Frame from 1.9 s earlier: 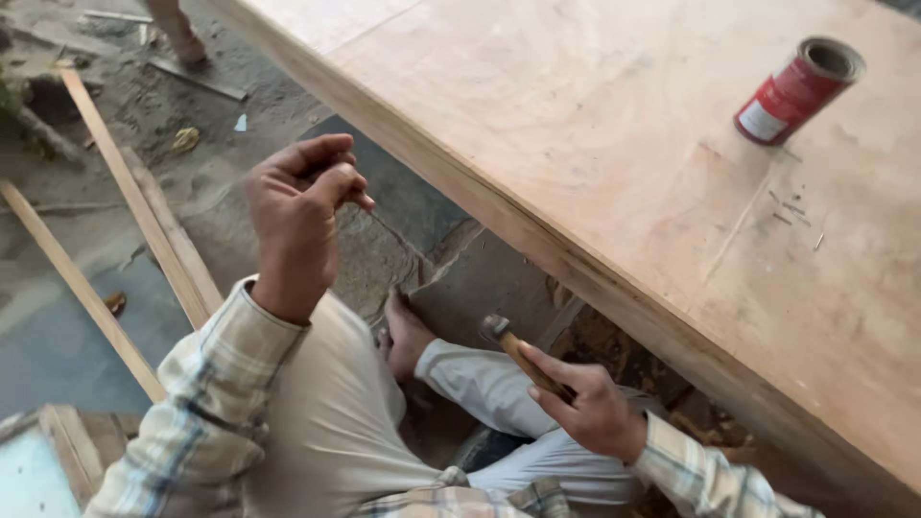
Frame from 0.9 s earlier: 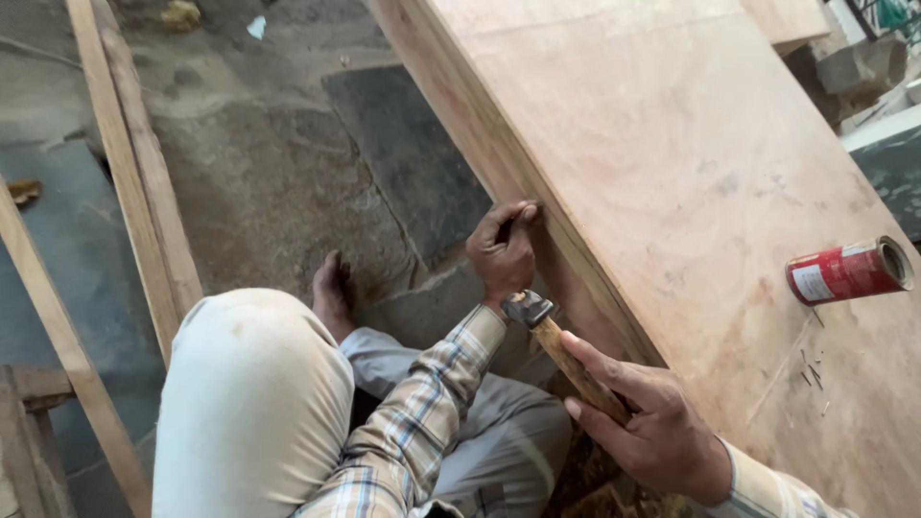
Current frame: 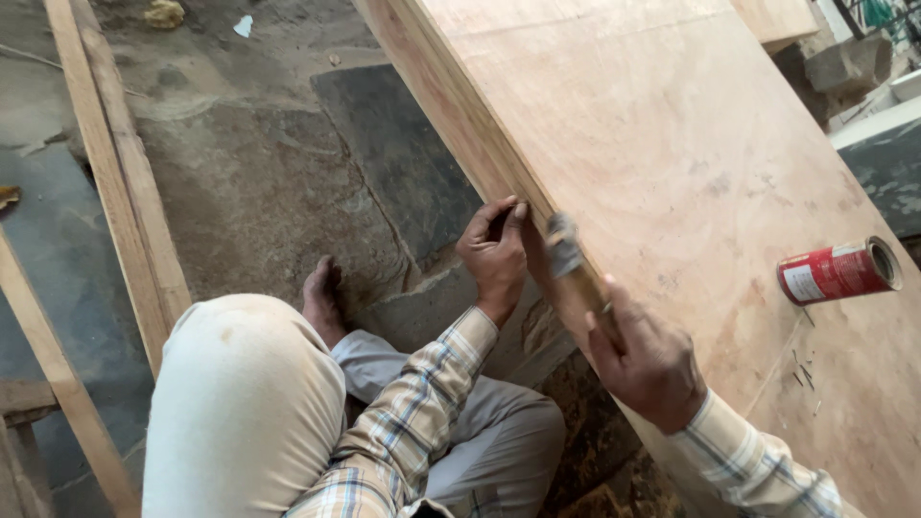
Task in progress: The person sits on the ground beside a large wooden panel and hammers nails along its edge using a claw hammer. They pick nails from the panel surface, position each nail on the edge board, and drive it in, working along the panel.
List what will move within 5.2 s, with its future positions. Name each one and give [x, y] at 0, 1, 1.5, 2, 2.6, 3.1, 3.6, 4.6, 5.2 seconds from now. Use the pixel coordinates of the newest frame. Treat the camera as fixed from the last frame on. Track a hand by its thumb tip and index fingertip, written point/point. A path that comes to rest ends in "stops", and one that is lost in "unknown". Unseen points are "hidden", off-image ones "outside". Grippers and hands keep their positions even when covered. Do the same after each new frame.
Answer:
hammer with wooden handle: [584, 288] [619, 253] [597, 266] [610, 266] [621, 255] [566, 299] [527, 304] [520, 290] [530, 321]
left hand: [518, 207]/[514, 200] [514, 141]/[514, 139] [490, 151]/[491, 150] [505, 155]/[509, 152] [500, 198]/[502, 192] [521, 209]/[517, 198] [527, 207]/[514, 199] [521, 199]/[497, 189] [471, 57]/[408, 42]
right hand: [587, 316]/[601, 270] [603, 279]/[599, 254] [585, 293]/[585, 255] [599, 295]/[597, 257] [609, 281]/[609, 245] [564, 332]/[579, 280] [549, 335]/[515, 301] [554, 335]/[508, 288] [566, 360]/[515, 320]

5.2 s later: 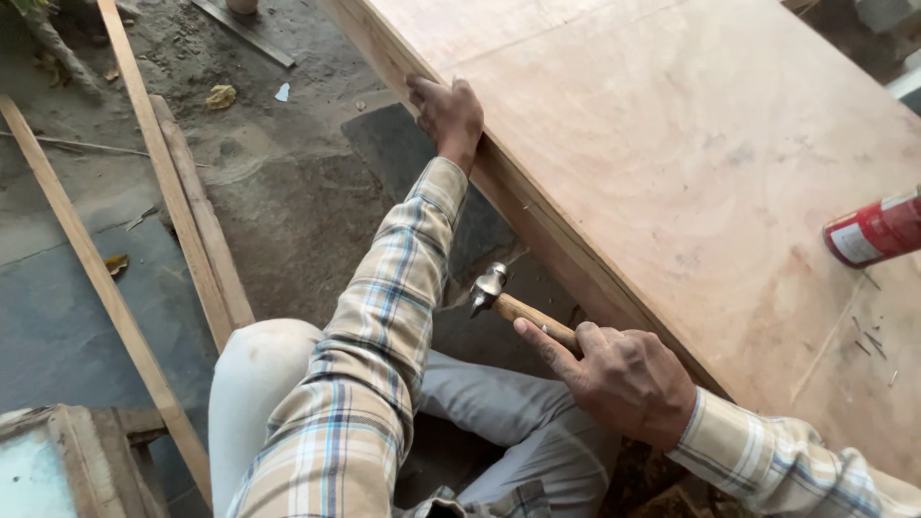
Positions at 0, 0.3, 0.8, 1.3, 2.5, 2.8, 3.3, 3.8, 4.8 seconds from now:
hammer with wooden handle: [535, 318] [535, 301] [523, 267] [523, 277] [543, 260] [552, 248] [528, 280] [537, 268] [524, 289]
right hand: [578, 355]/[519, 318] [574, 332]/[522, 304] [534, 298]/[512, 267] [536, 306]/[511, 274] [556, 293]/[528, 256] [569, 288]/[537, 249] [539, 306]/[513, 275] [549, 301]/[526, 268] [553, 301]/[505, 280]

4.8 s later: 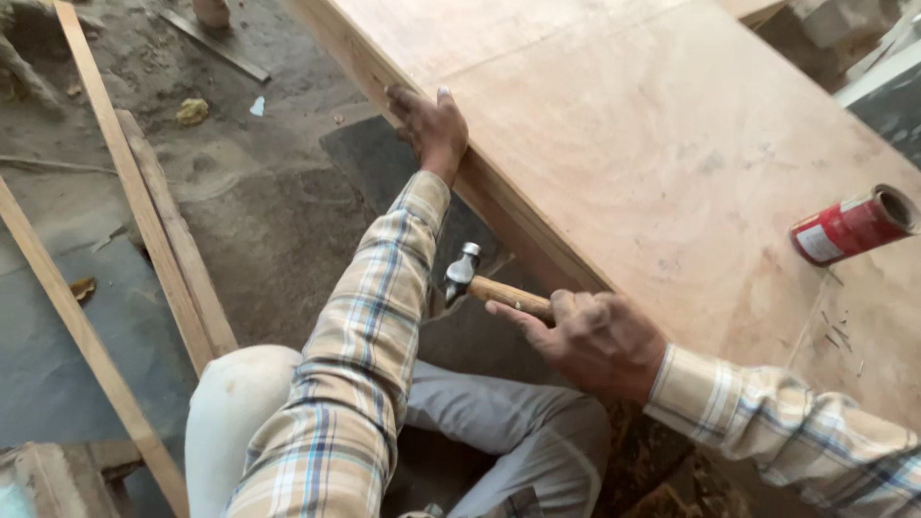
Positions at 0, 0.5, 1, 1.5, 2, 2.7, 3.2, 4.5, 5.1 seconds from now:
hammer with wooden handle: [509, 298] [526, 278] [637, 217] [645, 225] [624, 241] [639, 237] [647, 253] stops
small metal nail: hidden hidden hidden hidden hidden hidden hidden [879, 377] [725, 329]
left hand: [445, 87]/[385, 86] [441, 82]/[380, 84] [441, 87]/[381, 85] [396, 39]/[371, 58] [382, 28]/[381, 37] [371, 29]/[355, 50] [373, 52]/[349, 56] unknown
right hand: [540, 310]/[492, 291] [539, 298]/[507, 274] [655, 251]/[648, 208] [658, 255]/[672, 239] [636, 282]/[649, 259] [660, 275]/[671, 251] [724, 346]/[732, 329] [869, 374]/[865, 368] [785, 340]/[782, 341]

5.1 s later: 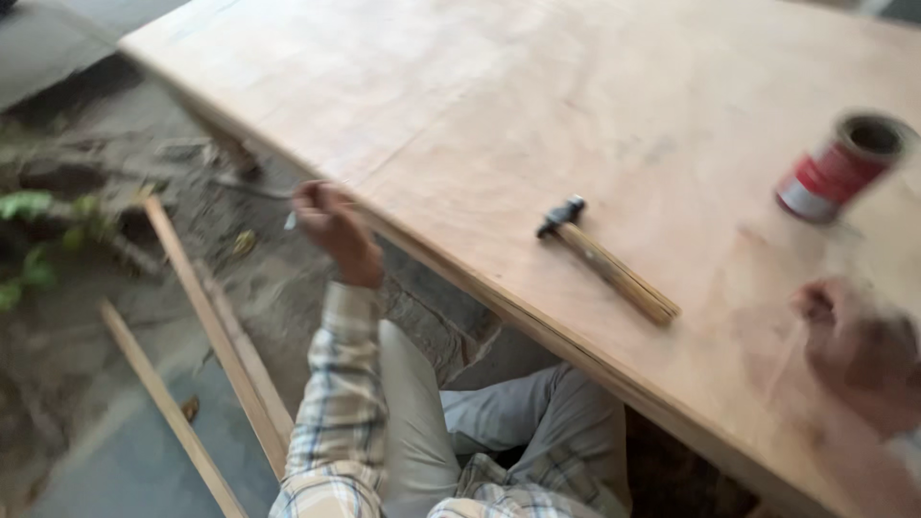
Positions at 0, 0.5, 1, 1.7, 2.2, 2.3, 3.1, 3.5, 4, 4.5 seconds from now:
hammer with wooden handle: [604, 263] [604, 263] [584, 242] [428, 151] [297, 178] [295, 187] [325, 196] [308, 215] [293, 173] [323, 197]
small metal nail: [702, 320] [525, 316] [439, 255] [358, 197] [355, 197] [354, 196] [364, 196] [360, 198] [354, 199] hidden
left hand: [332, 191]/[326, 186] [525, 333]/[532, 321] [404, 246]/[409, 247] [358, 193]/[354, 192] [358, 194]/[353, 196] [356, 194]/[354, 195] [362, 193]/[361, 196] [364, 194]/[358, 197] [330, 194]/[325, 181] [312, 162]/[289, 158]
right hand: [809, 308]/[810, 308] [537, 315]/[540, 312] [564, 279]/[577, 229] [447, 193]/[410, 141] [328, 190]/[267, 174] [325, 187]/[267, 184] [337, 185]/[309, 196] [322, 208]/[303, 212] [311, 175]/[280, 174] [349, 193]/[316, 201]

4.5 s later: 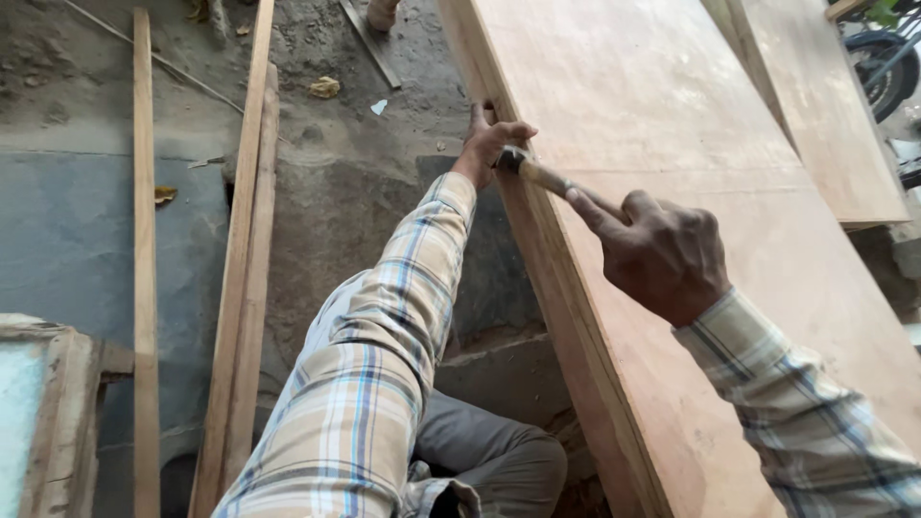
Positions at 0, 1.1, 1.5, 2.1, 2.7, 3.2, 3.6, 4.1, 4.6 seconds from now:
hammer with wooden handle: [558, 184] [524, 170] [497, 164] [513, 164] [519, 179] [527, 174] [525, 175] [530, 176] [559, 165]
left hand: [533, 125]/[497, 92] [533, 129]/[484, 89] [541, 118]/[519, 107] [533, 125]/[485, 87] stops
right hand: [609, 214]/[571, 192] [553, 176]/[526, 162] [554, 168]/[511, 163] [555, 176]/[530, 169] [546, 190]/[521, 175] [560, 184]/[531, 174] [566, 179]/[512, 165] [571, 180]/[520, 173] [608, 186]/[565, 163]

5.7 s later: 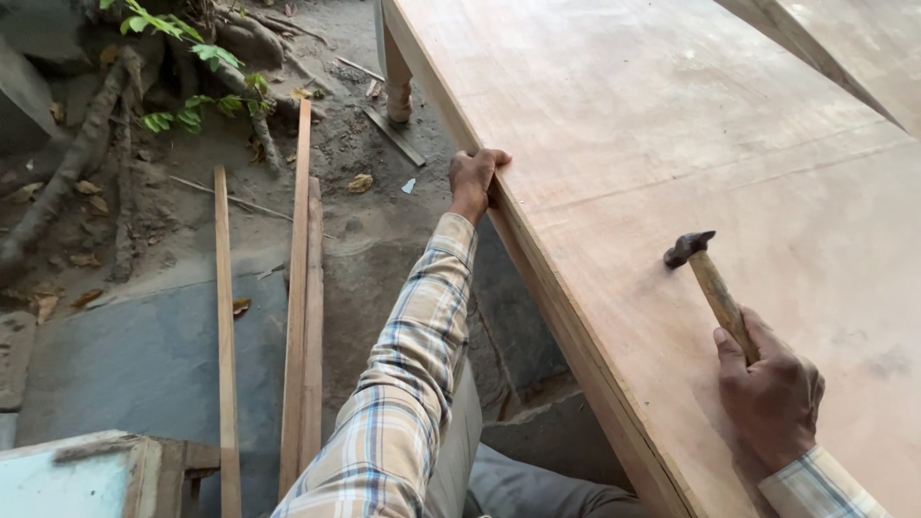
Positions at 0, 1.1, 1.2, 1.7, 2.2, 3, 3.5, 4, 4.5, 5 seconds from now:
hammer with wooden handle: [717, 295] [704, 302] [706, 304] [715, 328] stops
small metal nail: hidden hidden hidden hidden hidden outside outside [889, 517] [651, 388] hidden
left hand: [506, 153]/[485, 160] [526, 170]/[505, 163] [538, 185]/[516, 174] [568, 230]/[543, 202] [594, 236]/[591, 224] outside outside outside [631, 375]/[639, 373] [536, 375]/[545, 376]
right hand: [725, 333]/[742, 304] [729, 329]/[742, 318] [725, 328]/[750, 305] [909, 351]/[896, 252] outside outside outside outside outside outside

